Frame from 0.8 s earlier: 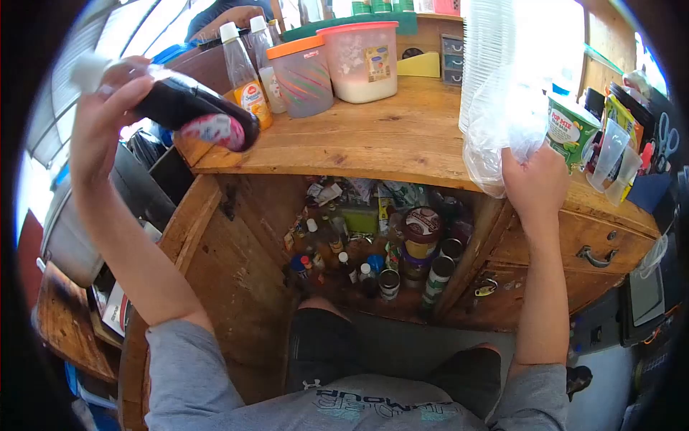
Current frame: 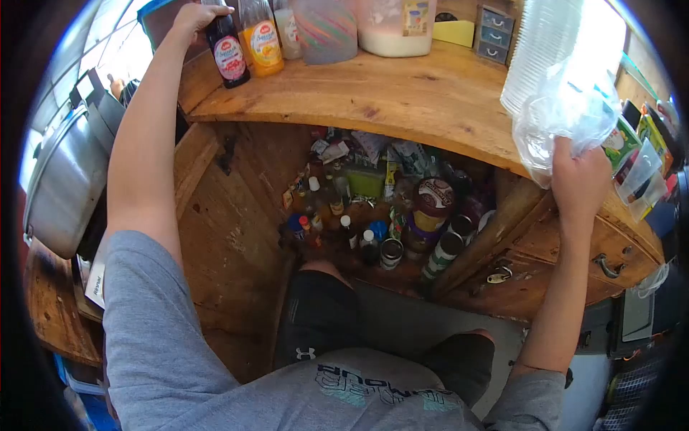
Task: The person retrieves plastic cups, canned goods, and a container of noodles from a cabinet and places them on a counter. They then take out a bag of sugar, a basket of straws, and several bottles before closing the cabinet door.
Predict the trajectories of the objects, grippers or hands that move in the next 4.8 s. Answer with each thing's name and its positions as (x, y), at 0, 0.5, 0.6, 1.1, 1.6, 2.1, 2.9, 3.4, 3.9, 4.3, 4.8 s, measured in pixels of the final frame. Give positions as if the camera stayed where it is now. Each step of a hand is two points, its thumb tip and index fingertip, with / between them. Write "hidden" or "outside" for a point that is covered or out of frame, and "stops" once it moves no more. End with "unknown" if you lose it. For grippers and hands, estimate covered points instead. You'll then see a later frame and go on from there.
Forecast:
dark syrup bottle with pink label: (226, 48) (252, 45) hidden hidden hidden hidden hidden hidden hidden hidden hidden
orange syrup bottle with yellow cap: hidden hidden hidden (331, 184) (272, 205) (183, 45) (224, 43) hidden hidden hidden hidden
orange syrup bottle with white cap: (319, 199) (319, 199) (319, 199) (319, 199) (319, 199) (319, 199) (319, 199) (319, 199) (328, 192) (328, 185) (286, 219)
clear plastic bag of cup lids: (562, 121) (574, 128) (577, 130) (567, 128) (557, 121) (552, 126) (556, 122) (581, 130) (580, 134) (569, 126) (547, 135)
left hand: (227, 13)/(220, 18) (326, 188)/(322, 184) (331, 188)/(325, 185) (332, 176)/(331, 174) (242, 107)/(257, 123) outside (203, 22)/(195, 27) (300, 192)/(297, 187) (318, 196)/(322, 185) (310, 186)/(316, 173) (224, 227)/(233, 174)
right hand: (557, 134)/(571, 145) (567, 138)/(572, 146) (570, 137)/(575, 142) (563, 131)/(569, 146) (553, 138)/(569, 142) (553, 139)/(571, 140) (552, 137)/(570, 150) (576, 139)/(582, 144) (583, 149)/(590, 145) (561, 131)/(575, 149) (552, 130)/(570, 149)

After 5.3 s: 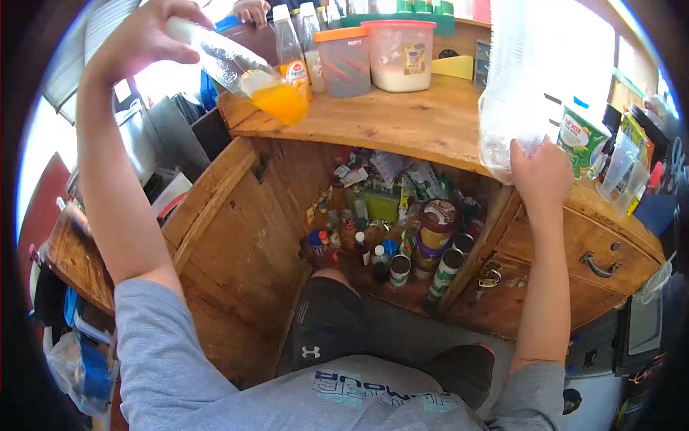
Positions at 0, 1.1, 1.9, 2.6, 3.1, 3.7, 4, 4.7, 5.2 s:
orange syrup bottle with white cap: (243, 73) (260, 73) (263, 90) stops
nearly empty bottle with gold cap: hidden hidden hidden (329, 224) (312, 180) (308, 176) (256, 95) (253, 29) (269, 42)
clear plastic bag of cup lids: (512, 135) (523, 138) (536, 130) (544, 130) (541, 138) (520, 155) (513, 157) (583, 321) outside
left hand: (185, 53)/(199, 27) (261, 31)/(249, 37) (293, 203)/(290, 202) (334, 208)/(327, 206) (306, 164)/(298, 160) (309, 151)/(298, 149) (259, 59)/(249, 62) (254, 8)/(247, 12) (267, 17)/(260, 22)
right hand: (517, 142)/(538, 142) (519, 146)/(539, 153) (527, 140)/(550, 154) (535, 138)/(549, 147) (539, 146)/(548, 153) (516, 163)/(527, 147) (508, 159)/(518, 150) (598, 334)/(603, 337) outside

